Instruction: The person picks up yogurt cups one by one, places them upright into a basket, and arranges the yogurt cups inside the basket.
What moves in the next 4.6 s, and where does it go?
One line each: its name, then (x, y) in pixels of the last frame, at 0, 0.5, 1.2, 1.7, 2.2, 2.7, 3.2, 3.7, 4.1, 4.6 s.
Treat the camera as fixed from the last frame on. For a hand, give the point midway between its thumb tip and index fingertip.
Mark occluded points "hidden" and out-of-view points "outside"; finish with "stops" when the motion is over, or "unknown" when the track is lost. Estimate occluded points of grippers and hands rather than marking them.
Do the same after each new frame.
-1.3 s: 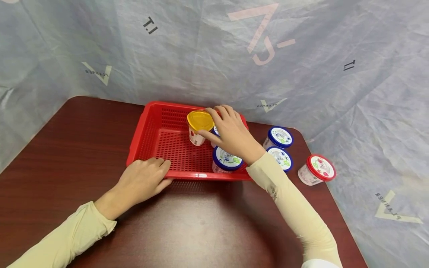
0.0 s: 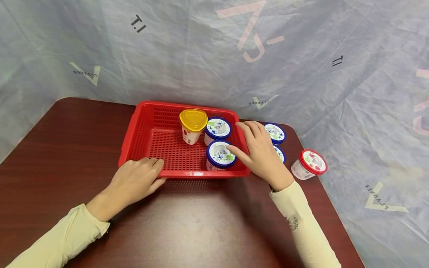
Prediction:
yogurt cup with blue lid: (278, 156) (278, 156) (278, 156) (265, 158) (265, 161) (268, 156) (268, 148) (266, 144) (262, 141) (250, 138)
right hand: (233, 136) (254, 138) (263, 148) (262, 152) (262, 153) (266, 148) (267, 141) (265, 137) (262, 135) (249, 133)

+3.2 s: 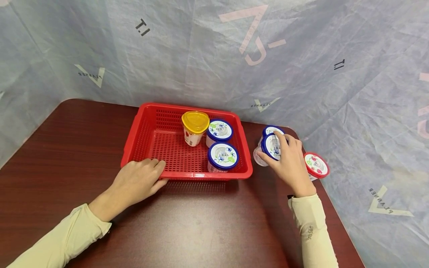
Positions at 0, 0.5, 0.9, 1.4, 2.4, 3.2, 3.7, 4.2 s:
yogurt cup with blue lid: (269, 150) (267, 144) (263, 142) (252, 138) (212, 139) (191, 147) (190, 149) (189, 150)
right hand: (268, 143) (266, 139) (263, 137) (250, 134) (207, 138) (183, 143) (181, 147) (180, 150)

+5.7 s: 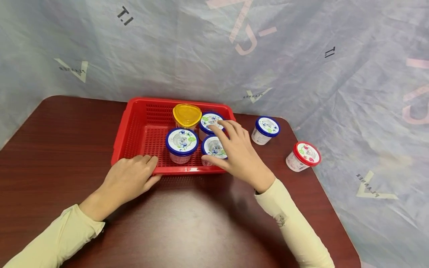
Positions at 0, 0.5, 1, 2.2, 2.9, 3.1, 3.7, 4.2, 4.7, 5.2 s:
yogurt cup with red lid: (303, 156) (303, 156) (303, 156) (303, 156) (305, 159) (306, 156) (311, 148) (309, 146) (301, 144) (288, 141)
right hand: (208, 143) (241, 135) (271, 126) (295, 140) (298, 143) (299, 141) (302, 133) (297, 131) (289, 130) (281, 126)

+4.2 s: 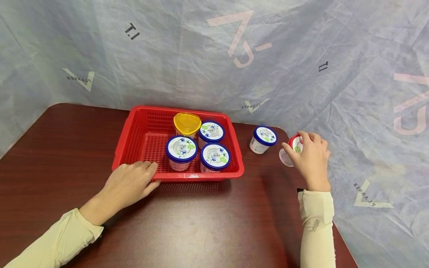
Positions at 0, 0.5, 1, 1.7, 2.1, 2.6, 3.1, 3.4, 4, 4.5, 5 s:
yogurt cup with red lid: (295, 150) (285, 146) (269, 142) (232, 125) (215, 122) (189, 119) (167, 117) (157, 117) (155, 125) (152, 131) (158, 133)
right hand: (292, 139) (284, 138) (276, 134) (239, 122) (212, 119) (182, 118) (156, 115) (145, 116) (140, 122) (138, 129) (143, 130)

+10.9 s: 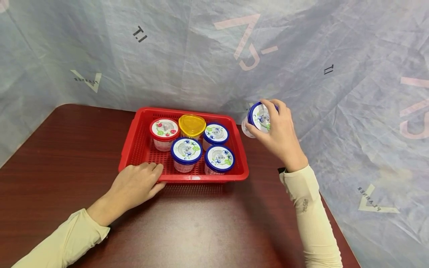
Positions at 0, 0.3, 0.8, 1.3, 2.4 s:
yogurt cup with blue lid: (258, 120) (252, 119) (229, 120) (185, 124) (144, 152)
right hand: (255, 113) (247, 113) (220, 115) (174, 121) (134, 149)

